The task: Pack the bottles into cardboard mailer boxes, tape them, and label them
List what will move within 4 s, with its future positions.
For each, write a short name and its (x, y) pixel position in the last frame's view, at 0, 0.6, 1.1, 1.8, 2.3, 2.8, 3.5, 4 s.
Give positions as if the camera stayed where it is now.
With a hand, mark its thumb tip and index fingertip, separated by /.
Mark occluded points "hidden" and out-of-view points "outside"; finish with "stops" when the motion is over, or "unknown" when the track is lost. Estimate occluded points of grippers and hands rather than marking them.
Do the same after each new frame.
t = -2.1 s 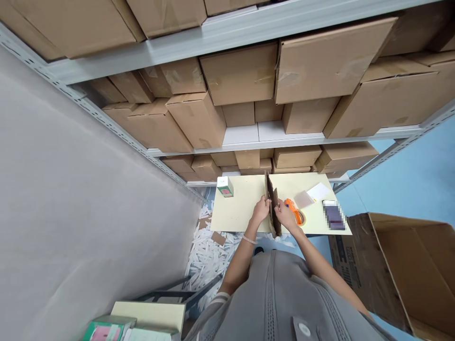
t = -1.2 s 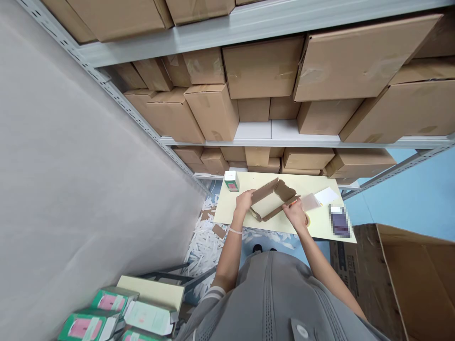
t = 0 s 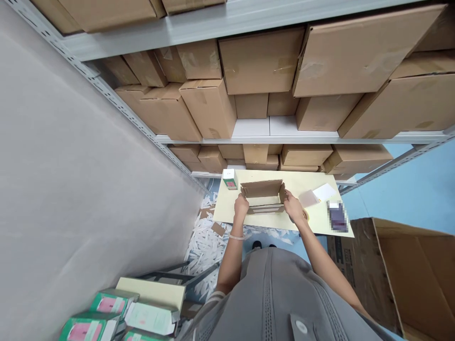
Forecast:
left hand: (245, 200)/(245, 196) (254, 200)/(246, 193) (254, 201)/(252, 194) (248, 199)/(247, 194) (247, 198)/(249, 178) (250, 197)/(251, 188) (269, 204)/(267, 192) (269, 205)/(268, 193)
right hand: (287, 199)/(286, 190) (281, 203)/(282, 194) (278, 199)/(278, 198) (286, 200)/(286, 197) (285, 199)/(286, 177) (286, 200)/(283, 188) (280, 202)/(283, 190) (292, 219)/(294, 212)

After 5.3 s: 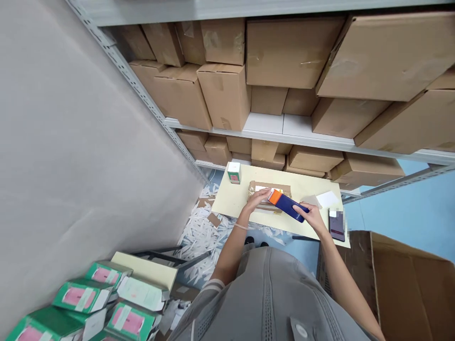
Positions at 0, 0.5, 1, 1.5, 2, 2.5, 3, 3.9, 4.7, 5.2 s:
orange and blue tape dispenser: (288, 205) (284, 205) (278, 198) (270, 204) (269, 199) (282, 204) (295, 201) (289, 205) (258, 202) (255, 201)
left hand: (270, 192)/(274, 193) (271, 194)/(272, 195) (265, 185)/(266, 186) (260, 183)/(259, 185) (258, 183)/(256, 186) (258, 182)/(256, 187) (272, 188)/(263, 185) (263, 198)/(262, 194) (250, 185)/(248, 192) (233, 187)/(234, 194)
right hand: (294, 207)/(296, 213) (294, 206)/(296, 212) (287, 192)/(290, 197) (283, 194)/(284, 199) (285, 190)/(282, 196) (291, 194)/(294, 204) (302, 191)/(301, 199) (295, 191)/(302, 199) (269, 193)/(282, 198) (268, 192)/(279, 198)

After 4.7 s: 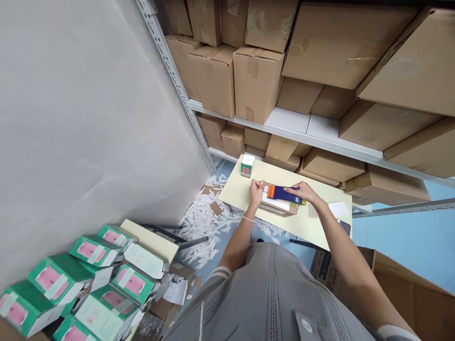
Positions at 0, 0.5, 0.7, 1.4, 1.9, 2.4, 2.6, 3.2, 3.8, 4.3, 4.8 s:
orange and blue tape dispenser: (286, 194) (282, 194) (283, 194) (284, 194) (284, 197) (288, 195) (287, 192) (284, 192) (323, 202) (310, 200) (312, 204)
left hand: (264, 180)/(260, 186) (245, 179)/(245, 186) (247, 181)/(244, 187) (254, 192)/(251, 193) (266, 188)/(267, 184) (270, 208)/(272, 183) (266, 202)/(273, 180) (260, 204)/(271, 183) (258, 201)/(271, 182) (265, 203)/(274, 183) (283, 212)/(289, 189)
right hand: (284, 191)/(295, 198) (281, 190)/(291, 198) (282, 189)/(293, 197) (281, 189)/(291, 197) (282, 193)/(291, 200) (287, 189)/(294, 198) (285, 186)/(293, 196) (281, 187)/(288, 195) (317, 197)/(326, 204) (306, 192)/(314, 194) (310, 194)/(316, 199)

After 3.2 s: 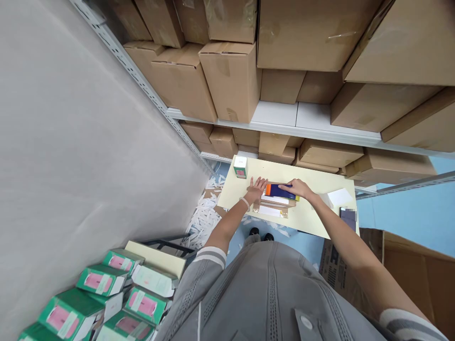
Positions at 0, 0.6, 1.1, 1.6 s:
orange and blue tape dispenser: (282, 191) (323, 196) (310, 195) (313, 198)
left hand: (259, 205)/(267, 182) (258, 203)/(268, 181) (264, 204)/(271, 181) (284, 210)/(288, 186)
right hand: (278, 187)/(287, 194) (317, 191)/(327, 197) (304, 187)/(313, 188) (309, 189)/(316, 193)

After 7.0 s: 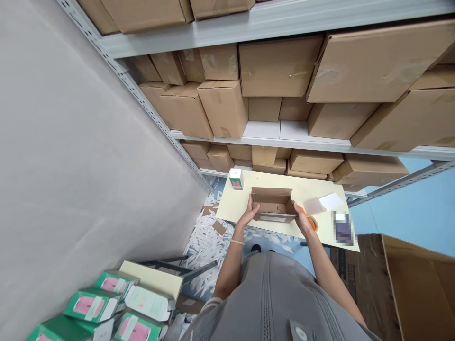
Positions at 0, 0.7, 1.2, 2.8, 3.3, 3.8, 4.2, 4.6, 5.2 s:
brown cardboard mailer box: (273, 205) (221, 215) outside outside outside outside outside outside outside
left hand: (261, 204)/(250, 193) (215, 239)/(191, 231) outside outside unknown
right hand: (295, 204)/(289, 200) (241, 201)/(236, 193) (205, 310)/(195, 293) outside outside outside outside outside outside

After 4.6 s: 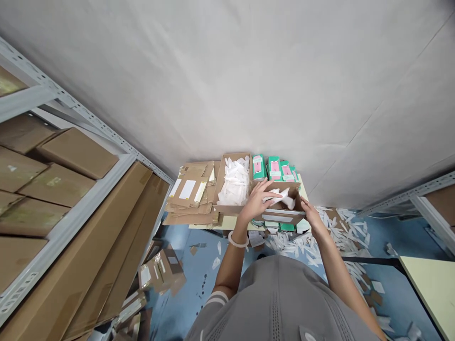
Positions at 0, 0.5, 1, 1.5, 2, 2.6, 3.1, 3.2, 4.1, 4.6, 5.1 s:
brown cardboard mailer box: (279, 202) (277, 201) (277, 203) (336, 218) outside outside outside outside outside outside outside
handful of white paper strips: (280, 198) (276, 206) (276, 208) (331, 223) outside outside outside outside outside stops
left hand: (276, 200)/(283, 195) (260, 198)/(256, 184) (258, 200)/(252, 188) (311, 209)/(308, 191) outside outside outside outside outside outside outside
right hand: (300, 201)/(298, 195) (300, 201)/(298, 195) (301, 204)/(298, 198) (376, 246)/(375, 236) outside outside outside outside outside outside outside

